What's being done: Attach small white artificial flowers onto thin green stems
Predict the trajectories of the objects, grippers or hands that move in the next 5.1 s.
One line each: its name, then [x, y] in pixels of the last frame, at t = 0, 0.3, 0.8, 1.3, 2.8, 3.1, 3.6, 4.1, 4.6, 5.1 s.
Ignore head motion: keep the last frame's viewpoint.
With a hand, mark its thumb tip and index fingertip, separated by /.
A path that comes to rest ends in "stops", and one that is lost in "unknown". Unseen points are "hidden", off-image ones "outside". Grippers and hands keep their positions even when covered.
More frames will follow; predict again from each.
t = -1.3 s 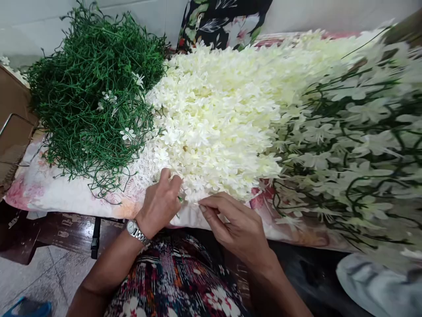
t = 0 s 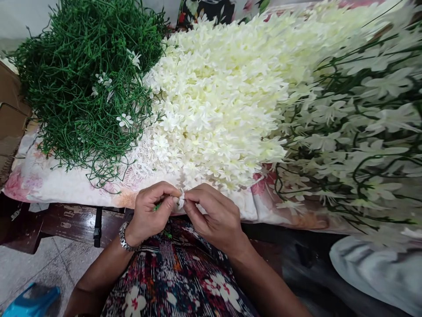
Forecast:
thin green stem: [158, 207] [149, 204] [156, 200] [174, 199] [176, 202] [175, 203] [171, 197] stops
small white artificial flower: [181, 200] [175, 198] [180, 196] [180, 200] [180, 198] [179, 199] [175, 194] stops
left hand: [175, 199]/[180, 198] [171, 195]/[172, 197] [169, 195]/[173, 195] [170, 205]/[185, 196] [169, 201]/[178, 206] [168, 201]/[176, 208] [166, 197]/[173, 202] [166, 195]/[172, 198] [168, 199]/[175, 201] [168, 197]/[174, 202]
right hand: [189, 202]/[183, 201] [184, 204]/[179, 197] [185, 201]/[180, 195] [185, 205]/[178, 203] [185, 199]/[182, 202] [183, 200]/[180, 202] [181, 197]/[178, 190] [185, 201]/[174, 194] [183, 199]/[176, 197] [181, 197]/[177, 197]

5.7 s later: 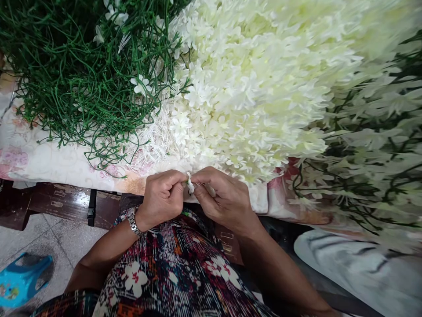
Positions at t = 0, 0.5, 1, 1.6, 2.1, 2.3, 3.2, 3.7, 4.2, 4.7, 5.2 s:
thin green stem: [185, 185] [183, 183] [187, 185] [186, 187] [186, 187] [182, 185] [170, 205] [148, 172] [149, 162] [185, 177] [201, 183]
small white artificial flower: [190, 183] [189, 182] [191, 184] [189, 184] [189, 185] [187, 184] [161, 208] [136, 180] [139, 169] [196, 177] [207, 175]
thin white plastic stamen: hidden hidden hidden hidden hidden hidden hidden [169, 145] [194, 147] [230, 181] [219, 181]
left hand: [180, 183]/[189, 187] [179, 184]/[186, 187] [181, 188]/[189, 190] [181, 186]/[187, 192] [182, 185]/[187, 194] [180, 184]/[185, 188] [178, 202]/[196, 195] [150, 170]/[154, 172] [156, 161]/[160, 163] [184, 180]/[201, 175] [191, 178]/[203, 173]
right hand: [196, 184]/[192, 183] [208, 191]/[206, 179] [201, 188]/[194, 188] [198, 185]/[193, 188] [197, 184]/[190, 187] [203, 188]/[197, 182] [184, 211]/[175, 204] [174, 149]/[168, 146] [195, 151]/[193, 151] [233, 185]/[233, 183] [225, 184]/[221, 188]

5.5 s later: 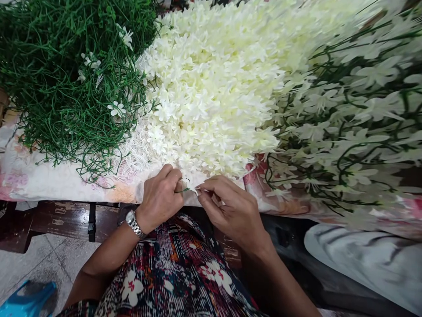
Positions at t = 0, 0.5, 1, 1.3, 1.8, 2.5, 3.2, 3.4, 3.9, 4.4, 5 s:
thin green stem: [184, 189] [164, 194] [161, 195] [154, 189] [150, 193] [153, 197] [163, 200] stops
small white artificial flower: [185, 181] [151, 195] [148, 196] [139, 195] [135, 194] [133, 208] [154, 217] [153, 215] [155, 207] [157, 208] [159, 209]
small white artificial flower: hidden [178, 193] [172, 192] [171, 195] [165, 195] [165, 201] [168, 199] [167, 200] [169, 195] stops
thin white plastic stamen: [197, 191] [184, 193] [175, 192] [176, 195] [170, 197] stops
left hand: [174, 187]/[183, 186] [175, 196]/[173, 199] [170, 198]/[168, 201] [167, 196]/[166, 194] [163, 196]/[162, 197] [159, 198]/[164, 200] [161, 210]/[172, 196] [159, 209]/[169, 200] [155, 206]/[161, 209] stops
right hand: [202, 193]/[198, 193] [189, 199]/[183, 195] [177, 195]/[174, 193] [176, 200]/[173, 197] [170, 203]/[164, 195] [171, 201]/[166, 198] [174, 201]/[169, 202] [174, 200]/[169, 202] [173, 197]/[167, 196] stops

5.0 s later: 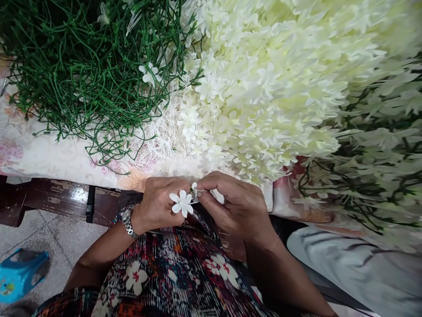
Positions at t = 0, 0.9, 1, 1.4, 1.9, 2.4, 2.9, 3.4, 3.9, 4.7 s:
thin green stem: [190, 193] [183, 186] [183, 185] [182, 183] [180, 183] [179, 183] [177, 181] [168, 181] [175, 187] [183, 189]
small white artificial flower: [182, 203] [169, 192] [170, 192] [171, 191] [168, 188] [161, 190] [162, 189] [153, 181] [163, 180] [171, 182]
small white artificial flower: [194, 189] [191, 183] [190, 184] [188, 180] [184, 177] [187, 183] [184, 180] [181, 182] [191, 188] [196, 190]
thin white plastic stamen: [198, 191] [194, 184] [193, 185] [192, 183] [186, 179] [192, 185] [187, 181] [190, 181] [197, 190] [199, 192]
left hand: [179, 202]/[183, 206] [178, 191]/[188, 196] [177, 191]/[189, 195] [174, 191]/[187, 190] [176, 189]/[177, 197] [179, 187]/[186, 189] [178, 184]/[182, 191] [176, 181]/[179, 190] [184, 190]/[177, 204] [191, 191]/[187, 204]
right hand: [200, 191]/[196, 192] [197, 189]/[195, 186] [197, 188]/[195, 186] [196, 181]/[192, 182] [192, 180]/[188, 183] [196, 187]/[194, 188] [193, 182]/[187, 184] [198, 187]/[196, 175] [204, 209]/[202, 192] [203, 194]/[201, 195]

